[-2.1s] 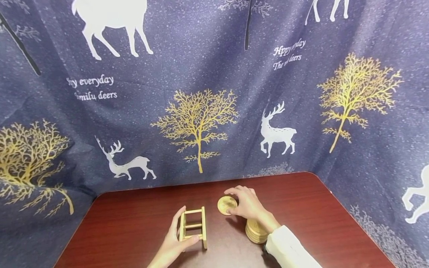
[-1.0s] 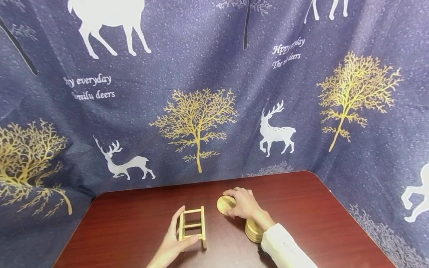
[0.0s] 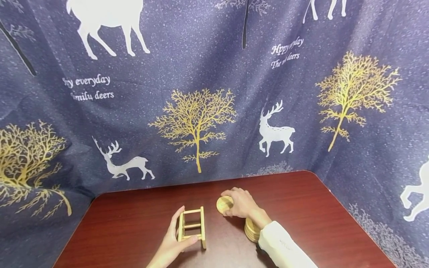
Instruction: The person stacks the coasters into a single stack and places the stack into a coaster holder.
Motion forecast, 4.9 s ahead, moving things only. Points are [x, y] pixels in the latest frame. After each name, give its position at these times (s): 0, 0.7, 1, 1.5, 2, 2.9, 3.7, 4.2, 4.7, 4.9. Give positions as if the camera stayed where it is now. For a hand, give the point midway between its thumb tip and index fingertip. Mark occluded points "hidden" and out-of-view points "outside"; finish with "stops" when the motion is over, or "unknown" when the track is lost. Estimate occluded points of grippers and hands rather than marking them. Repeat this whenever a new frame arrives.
round bamboo coaster: [225, 205] [225, 205] [225, 205] [225, 204] [224, 204] [226, 204] [228, 207] [231, 210] [233, 212] [235, 213]
right hand: [222, 206] [223, 209] [223, 210] [222, 208] [222, 207] [223, 208] [225, 210] [228, 213] [230, 215] [231, 216]

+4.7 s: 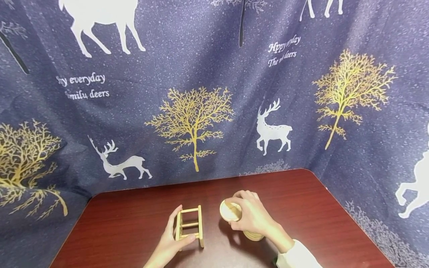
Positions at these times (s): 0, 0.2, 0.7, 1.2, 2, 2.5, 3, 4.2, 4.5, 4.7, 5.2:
round bamboo coaster: [231, 211] [232, 211] [237, 211] [245, 211] [253, 215] [255, 218] stops
right hand: [227, 214] [228, 215] [234, 215] [242, 215] [250, 218] [251, 222] [251, 222] [251, 225] [251, 225] [253, 226] [254, 229]

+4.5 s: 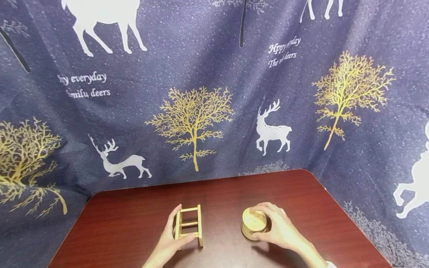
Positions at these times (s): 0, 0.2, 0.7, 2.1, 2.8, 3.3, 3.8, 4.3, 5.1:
left hand: [185, 221] [186, 221] [186, 221] [203, 216] [242, 223] [249, 225] [252, 223] stops

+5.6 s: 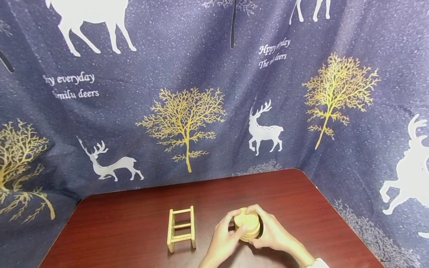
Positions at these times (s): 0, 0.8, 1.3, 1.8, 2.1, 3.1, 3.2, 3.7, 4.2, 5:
round bamboo coaster: [246, 219] [244, 218] [240, 216] [240, 214] [240, 213] [235, 211] [234, 210] [232, 207] stops
stack of round bamboo coasters: [247, 225] [245, 223] [242, 222] [242, 219] [242, 218] [239, 216] [239, 215] [238, 212] stops
left hand: [243, 220] [240, 219] [236, 217] [238, 214] [236, 211] [230, 210] [229, 210] [228, 207] [225, 206] [228, 205]
right hand: [248, 229] [246, 228] [244, 227] [244, 224] [244, 223] [239, 219] [238, 218] [236, 214] stops

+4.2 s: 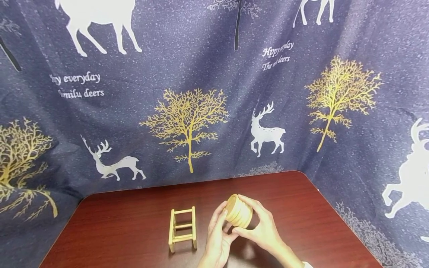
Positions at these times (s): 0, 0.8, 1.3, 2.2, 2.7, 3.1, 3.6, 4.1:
round bamboo coaster: [232, 206] [234, 206] [233, 206] [225, 208] [217, 208] [207, 209] [197, 212] [190, 212]
stack of round bamboo coasters: [239, 211] [242, 211] [241, 211] [234, 211] [226, 210] [217, 210] [206, 212] [200, 212]
left hand: [226, 207] [230, 206] [228, 207] [223, 211] [216, 212] [205, 211] [194, 211] [187, 212]
right hand: [235, 215] [237, 212] [235, 212] [229, 213] [219, 212] [210, 212] [199, 214] [192, 213]

